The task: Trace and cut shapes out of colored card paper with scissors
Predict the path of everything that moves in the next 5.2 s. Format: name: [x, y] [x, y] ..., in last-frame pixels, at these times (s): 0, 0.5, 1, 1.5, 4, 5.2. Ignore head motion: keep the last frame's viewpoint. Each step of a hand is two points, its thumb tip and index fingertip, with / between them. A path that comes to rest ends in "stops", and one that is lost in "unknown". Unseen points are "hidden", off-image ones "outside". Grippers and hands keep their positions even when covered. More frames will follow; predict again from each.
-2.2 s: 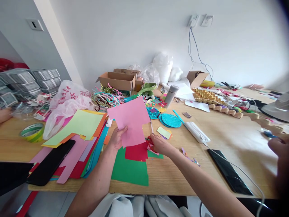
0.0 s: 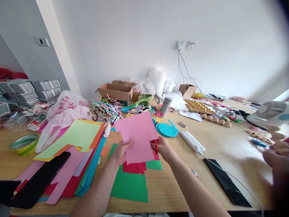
large pink card sheet: [137, 136] [132, 132] [131, 132] [131, 132] [78, 135] [80, 136]
red-handled scissors: hidden [172, 138] [171, 139] [171, 139] [191, 160] [167, 146]
large red card sheet: [135, 167] [135, 167] [135, 167] [135, 167] [135, 167] [141, 160]
left hand: [133, 141]/[134, 138] [129, 138]/[129, 133] [129, 137]/[128, 133] [129, 137]/[129, 133] [78, 121]/[70, 120] [147, 156]/[144, 150]

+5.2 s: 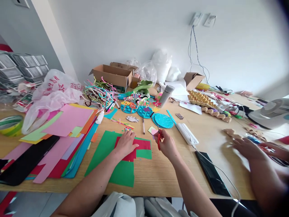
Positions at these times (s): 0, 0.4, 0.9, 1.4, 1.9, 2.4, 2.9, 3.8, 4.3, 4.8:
red-handled scissors: [159, 138] [155, 133] [148, 136] [145, 137] [142, 139] [157, 130] [155, 122] [154, 117] [148, 124] [130, 136]
large red card sheet: [130, 149] [129, 152] [129, 154] [128, 155] [128, 156] [131, 131] [131, 128] [144, 132] [120, 118] [121, 119]
left hand: [138, 145]/[136, 139] [138, 147]/[135, 141] [133, 142]/[134, 141] [134, 147]/[132, 141] [132, 145]/[133, 143] [118, 120]/[111, 113] [110, 124]/[129, 117] [140, 140]/[137, 121] [118, 119]/[118, 117] unknown
right hand: [155, 136]/[157, 136] [150, 130]/[153, 131] [147, 136]/[146, 135] [145, 138]/[143, 137] [144, 141]/[141, 138] [150, 127]/[153, 127] [145, 121]/[150, 121] [147, 120]/[150, 122] [144, 120]/[146, 122] [124, 132]/[126, 138]

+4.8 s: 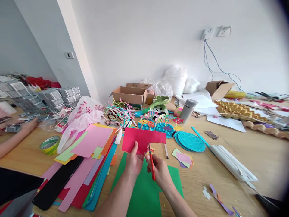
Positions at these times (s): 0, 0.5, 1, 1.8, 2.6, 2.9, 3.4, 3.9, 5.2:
red-handled scissors: [152, 163] [156, 163] [156, 163] [156, 162] [158, 160] [158, 160] [161, 158] [161, 158] [161, 161]
large red card sheet: [141, 142] [143, 143] [144, 143] [145, 143] [147, 144] [147, 145] [148, 146] [148, 146] [145, 147]
right hand: [145, 157]/[148, 165] [150, 153]/[150, 162] [150, 154]/[151, 163] [150, 153]/[152, 162] [153, 151]/[153, 161] [153, 151]/[153, 160] [155, 150]/[156, 160] [156, 150]/[155, 158] [155, 153]/[156, 162]

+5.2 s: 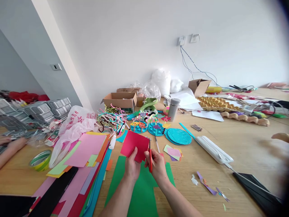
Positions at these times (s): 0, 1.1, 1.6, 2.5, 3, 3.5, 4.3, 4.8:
red-handled scissors: [150, 157] [160, 167] [193, 170] [174, 166] [176, 164] [179, 166] [184, 150] [177, 182]
large red card sheet: [135, 146] [137, 165] [84, 142] [85, 150] stops
small red card piece: hidden hidden [169, 177] [172, 175] [172, 174] [166, 172] [172, 151] [173, 153]
left hand: [138, 146]/[139, 146] [128, 173]/[129, 172] [82, 148]/[79, 150] [119, 154]/[116, 145] [165, 174]/[164, 163] [162, 174]/[162, 173] [154, 165]/[155, 160] [157, 169]/[157, 167]
right hand: [144, 151]/[147, 159] [149, 166]/[154, 166] [178, 167]/[182, 167] [176, 170]/[175, 169] [178, 169]/[177, 167] [168, 169]/[172, 166] [183, 150]/[184, 150] [175, 179]/[178, 183]

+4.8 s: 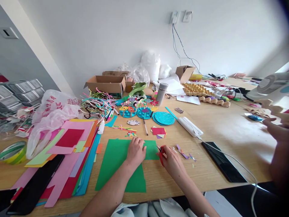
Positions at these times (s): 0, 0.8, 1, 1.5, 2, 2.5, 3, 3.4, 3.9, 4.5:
red-handled scissors: [162, 154] [154, 143] [153, 143] [153, 142] [155, 139] [153, 137] [166, 151] [183, 172] [172, 144] [151, 136]
large green card sheet: [122, 163] [122, 163] [122, 163] [122, 163] [122, 163] [122, 163] [130, 165] [130, 149] [112, 119] [108, 106]
left hand: [145, 147]/[145, 145] [143, 171]/[142, 168] [141, 174]/[141, 170] [140, 175]/[141, 170] [141, 175]/[141, 170] [141, 174]/[141, 170] [161, 196]/[166, 180] [129, 154]/[132, 142] [114, 121]/[112, 113] [108, 105]/[105, 98]
right hand: [160, 152]/[162, 155] [155, 146]/[153, 144] [155, 145]/[153, 143] [156, 144]/[152, 141] [153, 144]/[153, 141] [151, 143]/[154, 140] [153, 156]/[158, 150] [168, 170]/[174, 167] [163, 140]/[162, 140] [144, 132]/[144, 134]

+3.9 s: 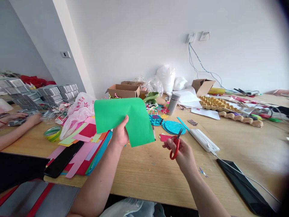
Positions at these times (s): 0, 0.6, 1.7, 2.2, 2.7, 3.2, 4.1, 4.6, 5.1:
red-handled scissors: [176, 145] [158, 137] [137, 152] [145, 145] [147, 143] [148, 142] [149, 142] stops
large green card sheet: [126, 116] [124, 106] [121, 105] [126, 107] [129, 108] [132, 109] [132, 108] [135, 110] [135, 111]
left hand: [128, 116]/[126, 110] [125, 103]/[123, 99] [124, 103]/[121, 99] [128, 104]/[128, 101] [132, 105]/[131, 102] [136, 106]/[134, 103] [137, 106]/[133, 102] [139, 108]/[136, 103] [141, 108]/[137, 104]
right hand: [167, 139]/[167, 142] [152, 133]/[151, 135] [132, 151]/[134, 147] [137, 141]/[142, 145] [140, 138]/[142, 144] [141, 137]/[144, 144] [140, 137]/[145, 144] [142, 136]/[146, 143] [142, 135]/[146, 143]

